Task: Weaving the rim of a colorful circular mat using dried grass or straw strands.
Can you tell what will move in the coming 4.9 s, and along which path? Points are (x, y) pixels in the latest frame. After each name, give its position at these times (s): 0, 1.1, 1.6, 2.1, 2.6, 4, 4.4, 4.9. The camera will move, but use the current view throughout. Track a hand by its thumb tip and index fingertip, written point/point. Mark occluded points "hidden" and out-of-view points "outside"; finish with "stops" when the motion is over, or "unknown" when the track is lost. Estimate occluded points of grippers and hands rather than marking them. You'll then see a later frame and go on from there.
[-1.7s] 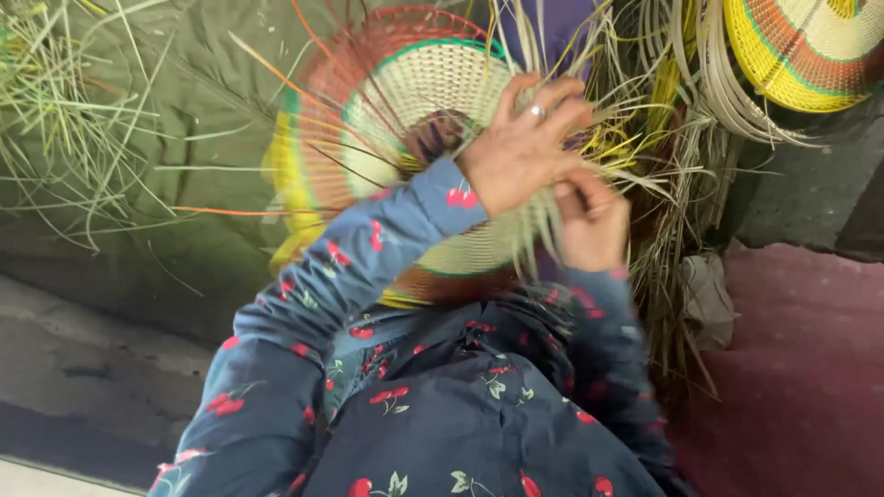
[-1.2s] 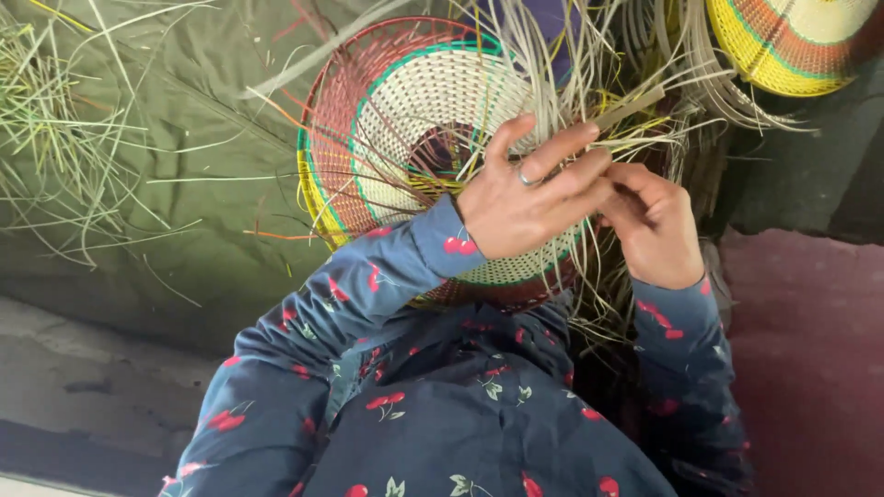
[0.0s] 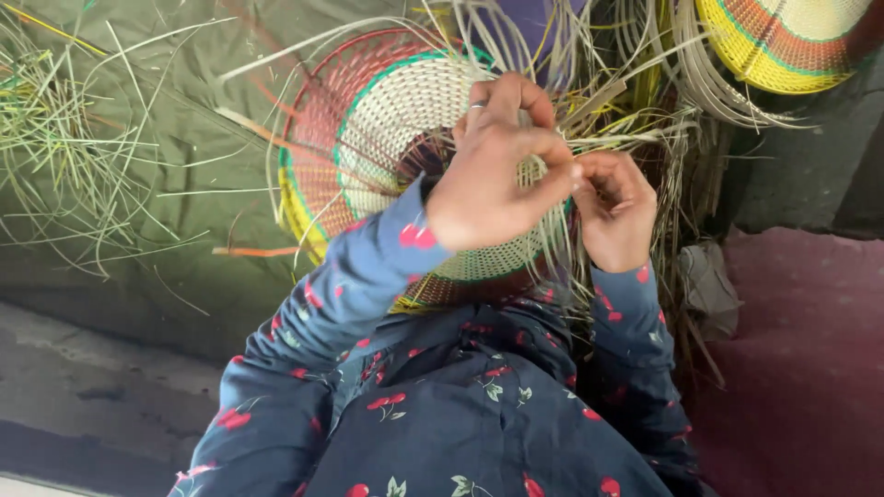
colorful circular woven mat with loose straw ends: (428, 168) (426, 175) (427, 185) (423, 192) (417, 192) (425, 173) (422, 174) (417, 174)
left hand: (571, 180)/(560, 180) (556, 145)/(559, 138) (565, 164)/(550, 161) (524, 171)/(548, 163) (528, 177)/(518, 171) (529, 159)/(525, 158) stops
right hand: (577, 185)/(579, 165) (568, 148)/(560, 149) (565, 165)/(560, 165) (569, 178)/(562, 159) (560, 173)/(550, 161) (549, 151)/(542, 157) (555, 141)/(553, 142) (549, 148)/(559, 152)

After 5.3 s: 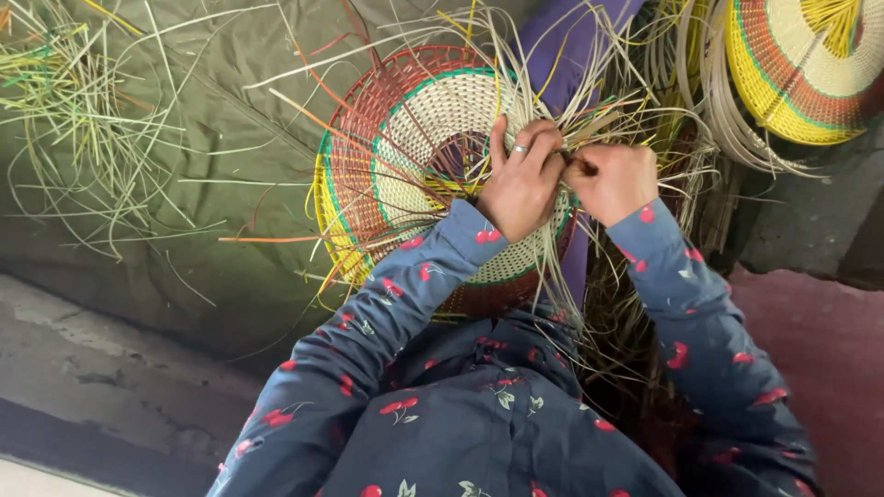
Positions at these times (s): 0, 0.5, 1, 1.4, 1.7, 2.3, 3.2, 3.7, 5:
right hand: (581, 164)/(580, 166) (578, 167)/(578, 158) (569, 168)/(567, 161) (568, 165)/(575, 156) (596, 149)/(591, 147) (572, 177)/(576, 164) (570, 170)/(579, 157) (591, 171)/(590, 179) (584, 165)/(576, 158)

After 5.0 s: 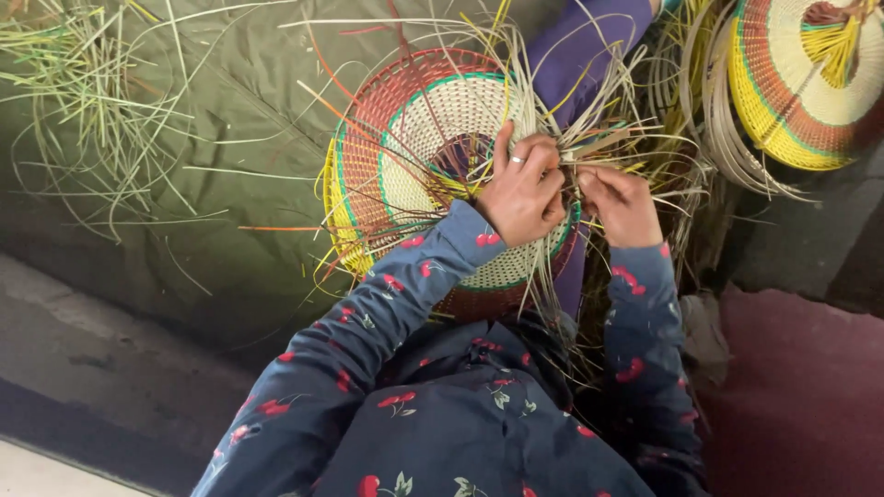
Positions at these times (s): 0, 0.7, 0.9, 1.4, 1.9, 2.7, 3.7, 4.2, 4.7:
right hand: (582, 177)/(574, 170) (581, 165)/(586, 176) (599, 172)/(595, 185) (602, 193)/(595, 188) (594, 188)/(591, 170) (574, 187)/(571, 178) (602, 146)/(600, 154) (581, 162)/(583, 176) (584, 160)/(583, 182)

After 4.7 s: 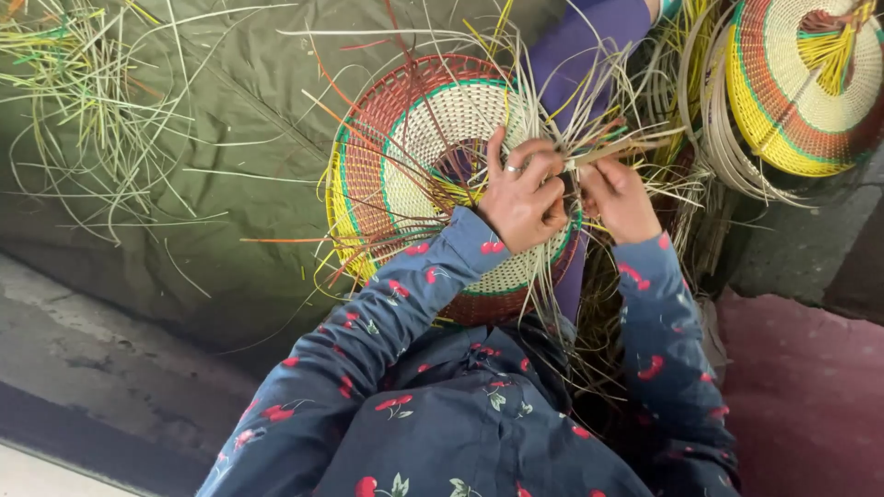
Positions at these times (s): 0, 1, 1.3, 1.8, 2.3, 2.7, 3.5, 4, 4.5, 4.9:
colorful circular woven mat with loose straw ends: (457, 185) (451, 181) (448, 179) (455, 179) (455, 179) (450, 179) (442, 181) (440, 185) (434, 186) (448, 183)
left hand: (551, 197)/(546, 199) (552, 202)/(542, 197) (554, 191)/(539, 193) (555, 195)/(543, 198) (563, 182)/(550, 187) (624, 188)/(637, 187) (542, 200)/(547, 197) (568, 180)/(569, 201) (547, 151)/(591, 154) (551, 198)/(560, 184)
right hand: (583, 166)/(582, 188) (576, 175)/(574, 166) (577, 179)/(572, 178) (662, 213)/(718, 190) (573, 208)/(576, 193) (568, 204)/(570, 197) (548, 188)/(547, 184) (547, 207)/(555, 199) (562, 194)/(558, 193) (558, 186)/(557, 184)

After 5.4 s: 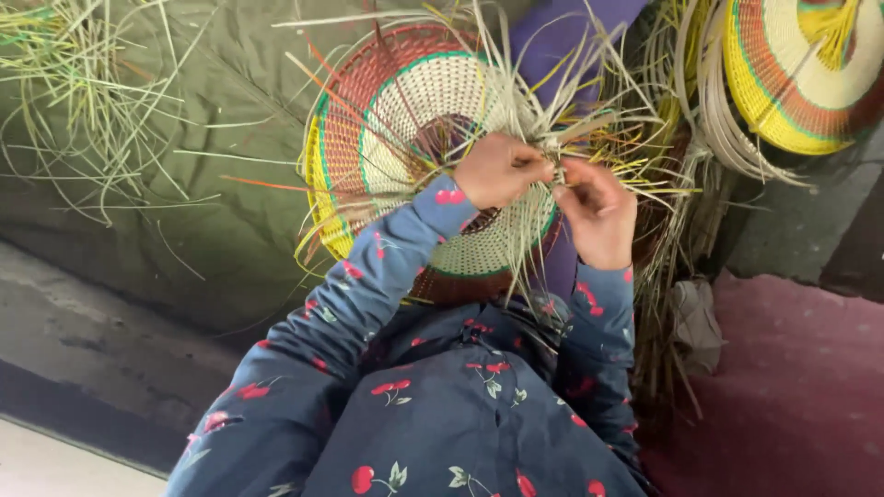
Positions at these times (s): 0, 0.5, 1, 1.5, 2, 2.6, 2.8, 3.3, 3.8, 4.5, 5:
colorful circular woven mat with loose straw ends: (438, 162) (421, 158) (430, 156) (436, 160) (479, 156) (499, 167) (502, 169) (496, 177) (487, 180) (480, 181) (479, 178)
left hand: (545, 163)/(543, 179) (701, 202)/(717, 216) (536, 167)/(544, 155) (544, 198)/(532, 208) (349, 228)/(337, 215) (578, 195)/(555, 190) (573, 194)/(553, 199) (546, 182)/(531, 196) (548, 180)/(534, 183) (533, 187)/(514, 192) (540, 183)/(521, 189)
right hand: (556, 190)/(564, 164) (555, 167)/(553, 171) (549, 158)/(548, 151) (562, 215)/(589, 191) (595, 208)/(609, 196) (634, 190)/(649, 166) (632, 193)/(648, 168) (616, 204)/(622, 185) (606, 186)/(610, 163) stops

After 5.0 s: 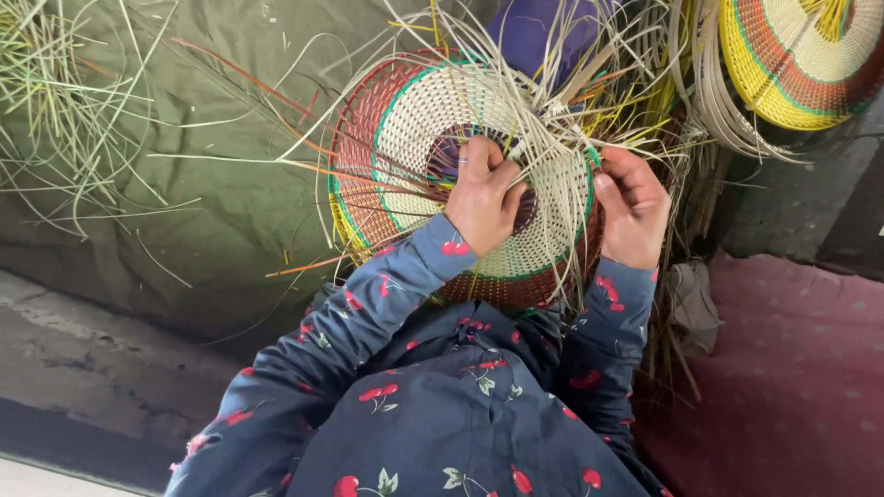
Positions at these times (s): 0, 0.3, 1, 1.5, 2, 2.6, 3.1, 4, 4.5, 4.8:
right hand: (596, 177)/(603, 152) (596, 181)/(605, 163) (595, 183)/(599, 157) (600, 182)/(608, 156) (596, 186)/(609, 159) (594, 188)/(624, 158) (593, 186)/(603, 152) (562, 157)/(569, 117) (575, 124)/(569, 116) (573, 126)/(570, 123)

